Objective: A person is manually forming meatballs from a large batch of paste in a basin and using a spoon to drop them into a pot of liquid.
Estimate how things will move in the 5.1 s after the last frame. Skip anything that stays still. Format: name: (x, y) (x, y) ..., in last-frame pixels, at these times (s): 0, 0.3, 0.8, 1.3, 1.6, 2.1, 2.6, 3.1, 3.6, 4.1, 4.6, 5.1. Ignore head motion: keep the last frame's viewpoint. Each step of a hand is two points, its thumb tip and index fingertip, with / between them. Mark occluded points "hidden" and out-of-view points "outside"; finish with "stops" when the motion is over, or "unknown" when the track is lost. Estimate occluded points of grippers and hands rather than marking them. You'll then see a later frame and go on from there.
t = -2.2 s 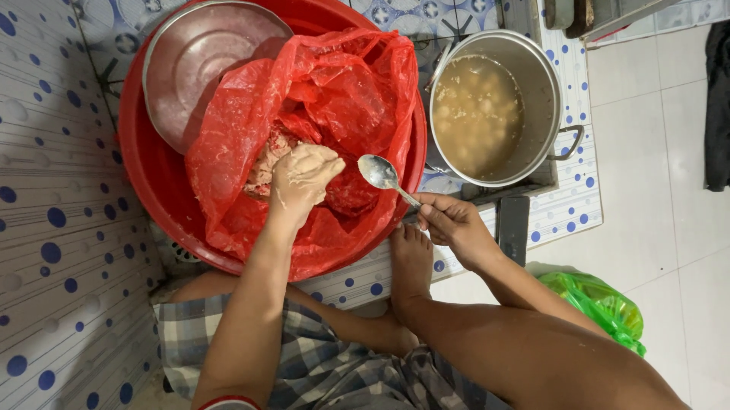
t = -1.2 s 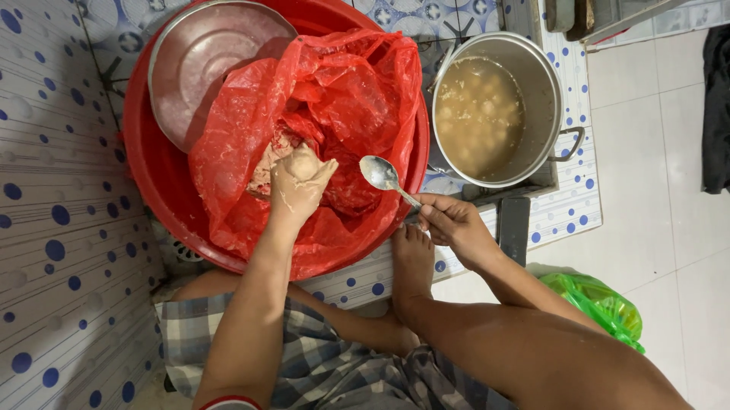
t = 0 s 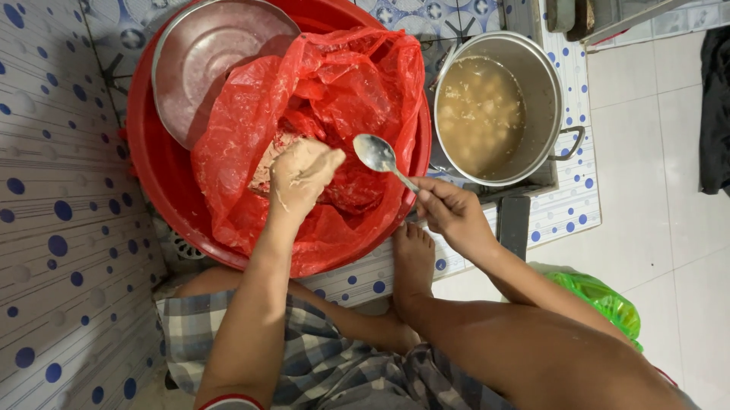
metal spoon: (387, 164) (357, 156) (339, 169) (411, 146) (475, 132) (466, 143) (475, 129) (482, 125) (385, 167) (362, 174) (342, 177) (364, 144)
lump of meat paste: (299, 162) (299, 168) (292, 167) (293, 164) (293, 162) (294, 160) (297, 159) (297, 159) (311, 173) (305, 167) (302, 164) (312, 164)
pale meatball: (312, 164) (314, 165) (317, 169) (398, 136) (460, 128) hidden hidden hidden hidden hidden hidden hidden
left hand: (336, 157)/(324, 172) (345, 170)/(333, 166) (344, 166)/(333, 173) (327, 167)/(316, 176) (327, 164)/(315, 176) (327, 163)/(314, 176) (330, 157)/(317, 171) (334, 147)/(316, 165) (293, 139)/(309, 171) (301, 138)/(315, 165) (297, 149)/(308, 151) (268, 136)/(326, 125)
right hand: (425, 194)/(411, 179) (399, 192)/(382, 174) (378, 199)/(361, 184) (442, 176)/(440, 190) (490, 155)/(483, 145) (486, 157)/(480, 153) (496, 147)/(488, 143) (501, 148)/(495, 144) (415, 191)/(405, 183) (390, 204)/(380, 190) (398, 211)/(378, 192) (410, 188)/(390, 166)

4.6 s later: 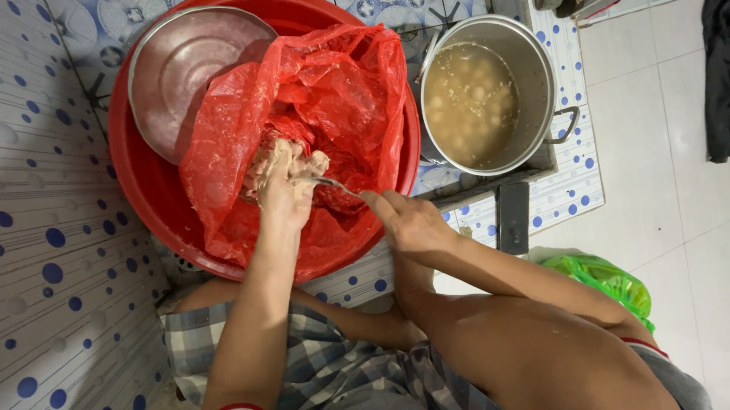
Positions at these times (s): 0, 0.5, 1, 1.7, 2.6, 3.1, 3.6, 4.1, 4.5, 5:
metal spoon: (328, 182) (348, 146) (326, 194) (328, 193) (387, 138) (404, 153) (395, 163) (393, 168) stops
lump of meat paste: (290, 171) (298, 171) (296, 183) (301, 187) (278, 173) (295, 174) (280, 177) stops
left hand: (283, 156)/(294, 158) (250, 147)/(308, 130) (241, 149)/(302, 122) (258, 144)/(321, 130) (275, 147)/(272, 169) (324, 170)/(324, 192) (321, 162)/(311, 181) (321, 158)/(308, 147) (331, 162)/(301, 173) (331, 162)/(313, 147)
right hand: (388, 212)/(367, 194) (399, 188)/(377, 167) (363, 219)/(345, 206) (362, 208)/(346, 200) (429, 167)/(411, 156) (443, 178)/(431, 169) (437, 188)/(423, 179) (435, 189)/(420, 184) stops

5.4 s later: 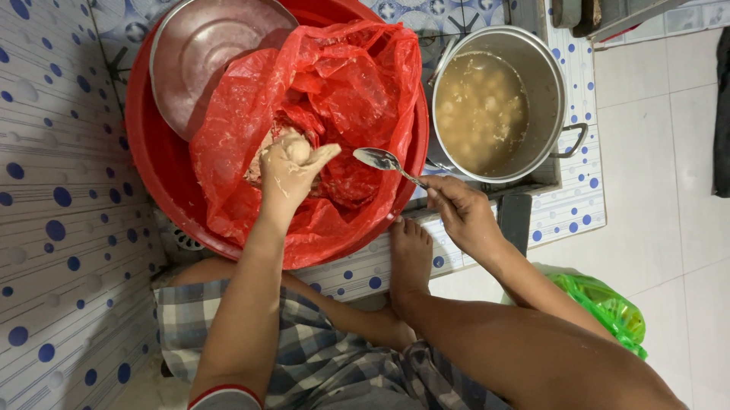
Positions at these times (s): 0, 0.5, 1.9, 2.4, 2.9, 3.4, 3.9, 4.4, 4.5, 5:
metal spoon: (392, 166) (392, 167) (349, 164) (398, 152) (479, 133) (481, 137) (498, 142) (504, 148) stops
lump of meat paste: (285, 158) (286, 159) (292, 169) (300, 159) (317, 146) (314, 146) (290, 153) (325, 151) stops
pale meatball: (298, 150) (300, 150) (321, 159) (378, 140) hidden hidden hidden hidden hidden hidden
left hand: (337, 149)/(303, 169) (334, 150)/(312, 153) (345, 164)/(334, 174) (338, 160)/(321, 166) (330, 160)/(317, 157) (307, 157)/(301, 151) (331, 150)/(311, 157) (329, 111)/(332, 120) (327, 84)/(326, 89) (372, 56)/(361, 6)
right hand: (432, 188)/(419, 182) (432, 188)/(418, 180) (388, 195)/(373, 179) (433, 178)/(424, 175) (497, 154)/(489, 144) (501, 156)/(495, 151) (518, 166)/(511, 160) (523, 175)/(515, 170) stops

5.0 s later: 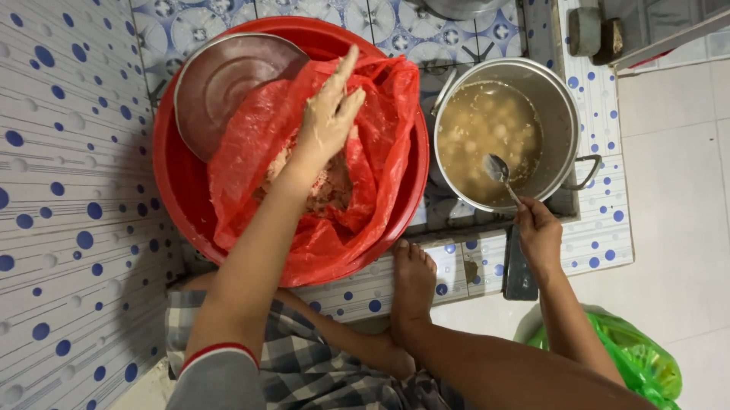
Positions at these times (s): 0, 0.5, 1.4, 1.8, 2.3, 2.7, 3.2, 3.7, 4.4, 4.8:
metal spoon: (504, 179) (506, 181) (522, 191) stops
lump of meat paste: (310, 182) (302, 178) (306, 179) (308, 181) (315, 185) (316, 175) (306, 176) (312, 175) (319, 173) (327, 167)
left hand: (361, 92)/(350, 47) (338, 191)/(338, 170) (345, 167)/(335, 157) (351, 178)/(345, 171) (337, 192)/(323, 181) (336, 169)/(332, 155) (330, 182)/(329, 169) (334, 172)/(333, 174) (332, 183)/(324, 170) (334, 184)/(324, 156)
right hand: (524, 208)/(516, 201) (527, 209)/(521, 201) (543, 219)/(535, 212) (539, 219)/(532, 211) (539, 220)/(531, 213) (541, 219)/(533, 212) (539, 223)/(532, 216) (540, 223)/(533, 216) (544, 223)/(536, 217) (537, 222)/(530, 216)

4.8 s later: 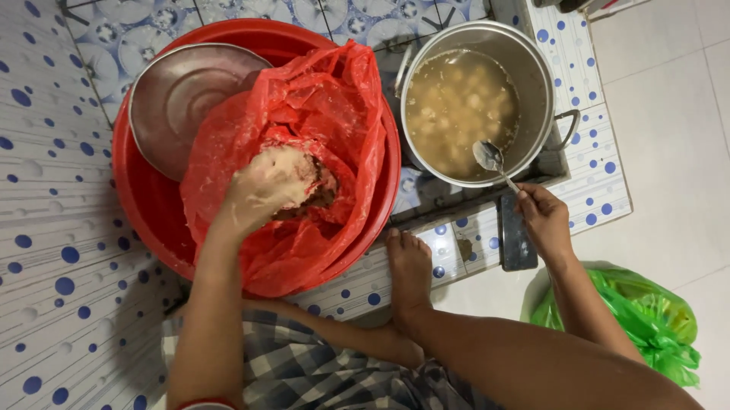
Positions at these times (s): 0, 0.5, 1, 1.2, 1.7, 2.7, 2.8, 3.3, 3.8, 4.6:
metal spoon: (500, 169) (488, 174) (450, 184) (416, 209) (419, 210) (422, 206) stops
lump of meat paste: (285, 177) (247, 174) (275, 176) (268, 182) (270, 184) (270, 185) (267, 184) (272, 184) (261, 186) (261, 186)
left hand: (301, 191)/(286, 164) (270, 156)/(250, 158) (281, 160)/(288, 159) (284, 169)/(279, 156) (286, 178)/(277, 178) (278, 173)/(281, 168) (292, 173)/(286, 167) (291, 176)/(281, 180) (293, 176)/(280, 162) (291, 177)/(281, 167)
right hand: (521, 193)/(513, 188) (512, 202)/(505, 194) (480, 211)/(473, 204) (446, 231)/(439, 225) (448, 232)/(439, 228) (452, 230)/(443, 222) stops

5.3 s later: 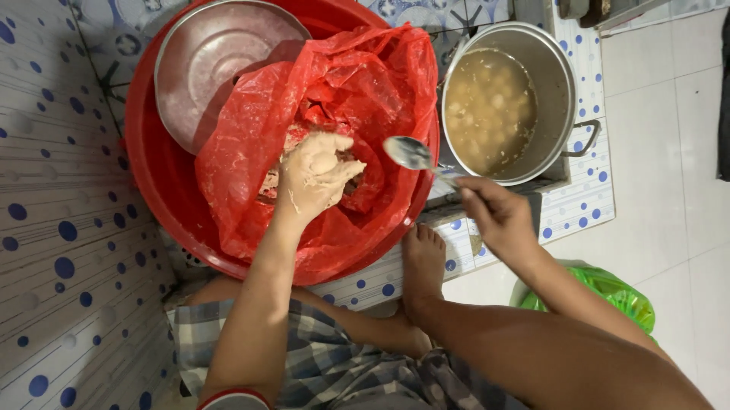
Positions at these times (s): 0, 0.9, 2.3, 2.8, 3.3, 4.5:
metal spoon: (427, 165) (363, 171) (471, 129) (383, 194) (391, 199) (393, 211)
lump of meat paste: (316, 167) (316, 177) (325, 172) (332, 172) (319, 160) (312, 168)
left hand: (363, 163)/(349, 139) (348, 167)/(339, 177) (349, 149)/(327, 162) (345, 162)/(339, 154) (345, 148)/(335, 144) (348, 156)/(325, 166)
right hand: (466, 193)/(456, 181) (399, 195)/(386, 188) (496, 161)/(488, 151) (408, 208)/(398, 203) (420, 211)/(407, 209) (425, 224)/(414, 228)

